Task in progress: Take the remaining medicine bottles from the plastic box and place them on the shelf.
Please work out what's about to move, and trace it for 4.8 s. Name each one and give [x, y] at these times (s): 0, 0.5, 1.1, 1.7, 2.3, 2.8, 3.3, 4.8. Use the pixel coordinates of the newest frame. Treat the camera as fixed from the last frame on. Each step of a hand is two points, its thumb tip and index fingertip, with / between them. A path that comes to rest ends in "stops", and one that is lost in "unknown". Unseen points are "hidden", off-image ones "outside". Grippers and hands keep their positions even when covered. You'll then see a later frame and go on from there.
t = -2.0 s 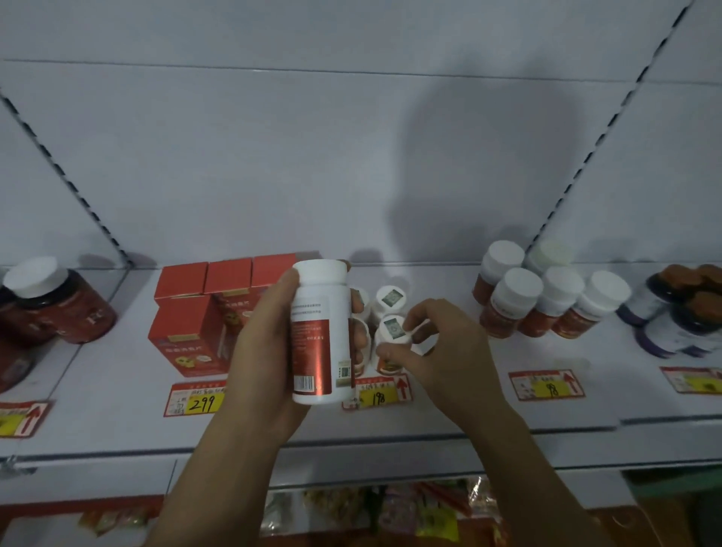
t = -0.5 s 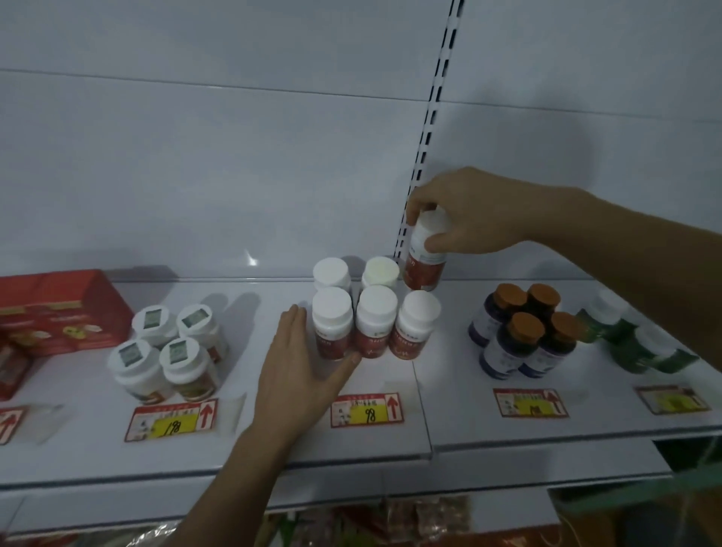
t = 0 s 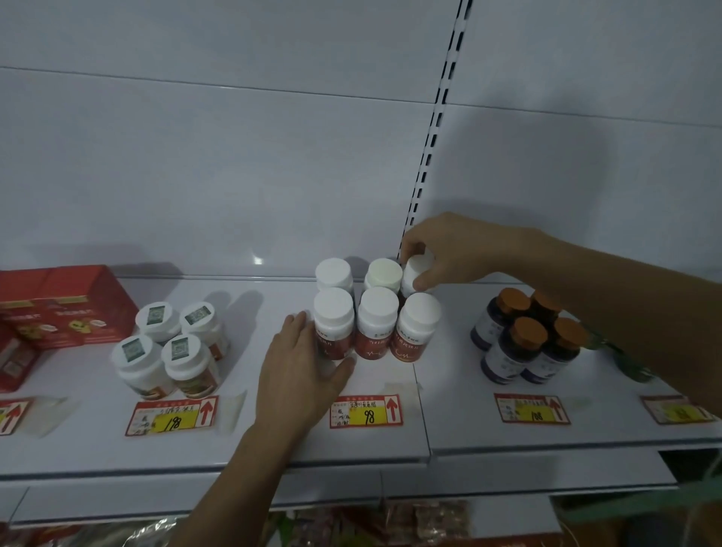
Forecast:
left hand: [358, 356]/[324, 315] [358, 357]/[322, 314] [345, 339]/[289, 276] outside unknown
right hand: [413, 284]/[405, 262] [409, 284]/[405, 262] [376, 261]/[369, 235] outside outside outside outside unknown

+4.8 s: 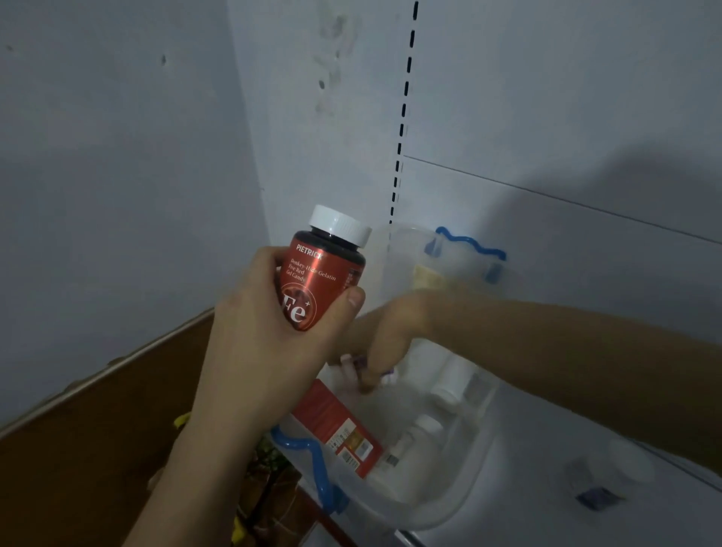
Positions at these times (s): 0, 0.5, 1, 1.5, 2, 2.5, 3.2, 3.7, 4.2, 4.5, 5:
dark Fe bottle with red label and white cap: [319, 274] [319, 265] [715, 482] [573, 484] [565, 493] outside hidden outside outside outside outside
small white bottle with blue label: hidden [501, 275] outside [718, 505] [672, 505] [668, 504] stops
left hand: [360, 297]/[312, 256] [370, 267]/[304, 223] outside/[677, 433] [620, 502]/[580, 459] [597, 498]/[576, 474] outside unknown

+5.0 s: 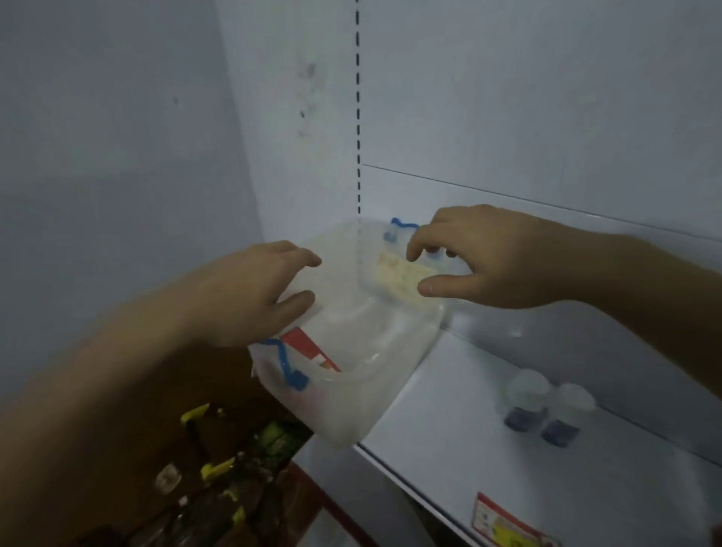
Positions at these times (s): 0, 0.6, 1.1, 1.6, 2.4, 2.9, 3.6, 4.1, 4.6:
small white bottle with blue label: hidden hidden hidden [406, 335] [432, 212] [559, 331] [549, 419] [523, 435] [522, 433]
small white bottle with blue label: hidden [368, 392] [343, 377] [336, 312] [360, 266] [480, 325] [471, 400] [449, 409] [476, 421]
red medicine box with yellow cartoon: [309, 351] [319, 367] [306, 342] [317, 342] stops
left hand: [320, 289]/[325, 253] [303, 367]/[323, 344] [339, 332]/[344, 299] [332, 337]/[347, 310] [368, 300]/[381, 265] [510, 357]/[495, 324] [496, 412]/[482, 390] [442, 378]/[465, 394] [442, 376]/[479, 398]
right hand: [418, 286]/[409, 262] [386, 386]/[356, 372] [356, 359]/[358, 360] [392, 330]/[381, 310] [428, 205]/[440, 194] [598, 324]/[579, 305] [566, 418]/[554, 385] [522, 431]/[532, 400] [492, 403]/[490, 380]

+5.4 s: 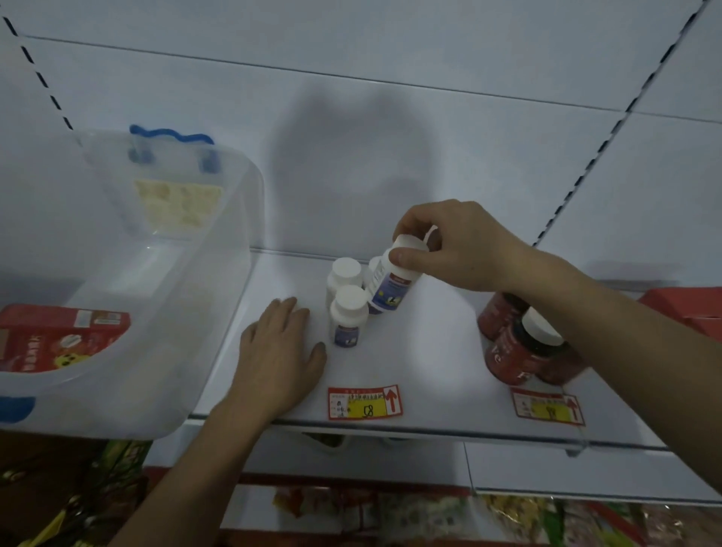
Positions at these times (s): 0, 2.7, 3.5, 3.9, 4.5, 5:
small white bottle with blue label: [396, 274] hidden [379, 311] stops
small white bottle with blue label: hidden [165, 323] [352, 201] [394, 265] [358, 337] [346, 347]
small white bottle with blue label: hidden [51, 339] [204, 218] [282, 319] [276, 322] [272, 320]
left hand: [322, 343]/[305, 310] outside/[58, 325] [209, 143]/[272, 182] [292, 283]/[300, 296] [272, 292]/[290, 297] [241, 296]/[290, 299]
right hand: [392, 252]/[398, 243] [167, 332]/[159, 315] [345, 142]/[335, 169] [397, 226]/[377, 217] [363, 336]/[343, 304] [341, 355]/[317, 319]

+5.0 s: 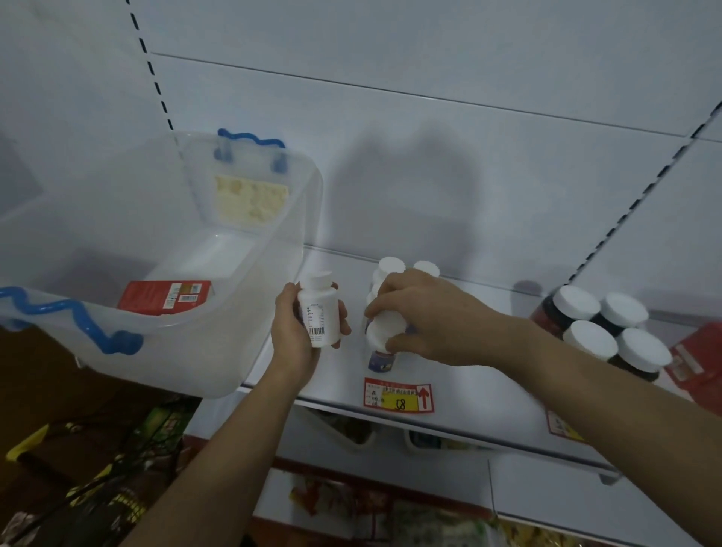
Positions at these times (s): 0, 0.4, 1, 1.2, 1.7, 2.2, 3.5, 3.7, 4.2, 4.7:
small white bottle with blue label: [319, 309] [356, 300] [441, 301] [434, 325] [419, 345] stops
red medicine box with yellow cartoon: [164, 297] [164, 297] [164, 297] [164, 297] [164, 297] [164, 297] [189, 145] [302, 121] outside outside
left hand: [296, 283]/[338, 291] [337, 265]/[358, 278] [347, 332]/[345, 304] [349, 332]/[344, 301] [350, 331]/[345, 300] [334, 242]/[348, 226] [163, 180]/[175, 119] [258, 122]/[268, 74] outside outside
right hand: [380, 346]/[361, 311] [364, 290]/[354, 254] [447, 292]/[425, 267] [444, 321]/[425, 297] [422, 347]/[407, 319] [374, 201]/[370, 189] [225, 168]/[232, 141] [344, 166]/[338, 132] outside outside

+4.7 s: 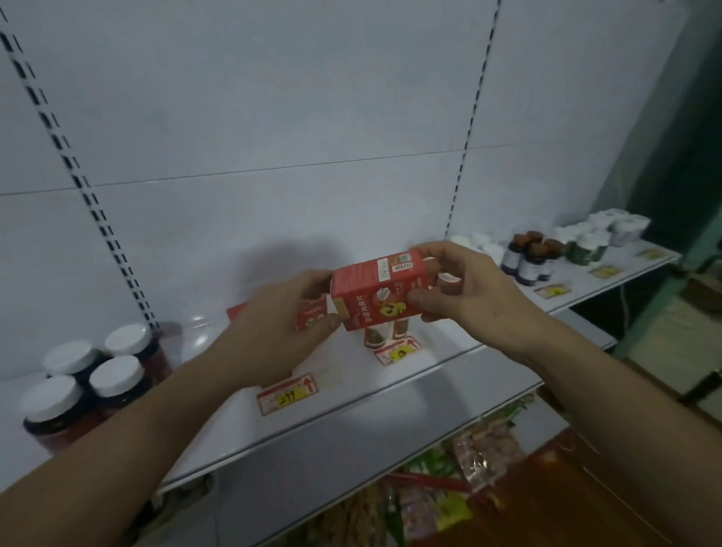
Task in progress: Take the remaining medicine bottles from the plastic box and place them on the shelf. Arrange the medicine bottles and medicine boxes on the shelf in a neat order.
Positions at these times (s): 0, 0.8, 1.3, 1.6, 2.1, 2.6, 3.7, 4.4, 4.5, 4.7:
red medicine box with yellow cartoon: [380, 290] [309, 331] [313, 325] [316, 327] [324, 299] [321, 324] hidden hidden hidden hidden
left hand: [341, 312]/[339, 274] [262, 347]/[257, 326] [280, 323]/[277, 296] [326, 336]/[318, 309] [311, 292]/[296, 280] [295, 355]/[264, 306] [548, 240]/[529, 216] [684, 224]/[652, 207] [676, 225]/[654, 203] [658, 219]/[646, 198]
right hand: [410, 294]/[409, 257] [309, 329]/[289, 303] [332, 306]/[319, 280] [350, 302]/[339, 290] [333, 325]/[326, 285] [319, 338]/[305, 304] [595, 250]/[586, 226] [690, 238]/[683, 215] [683, 234]/[674, 214] [671, 221]/[660, 207]

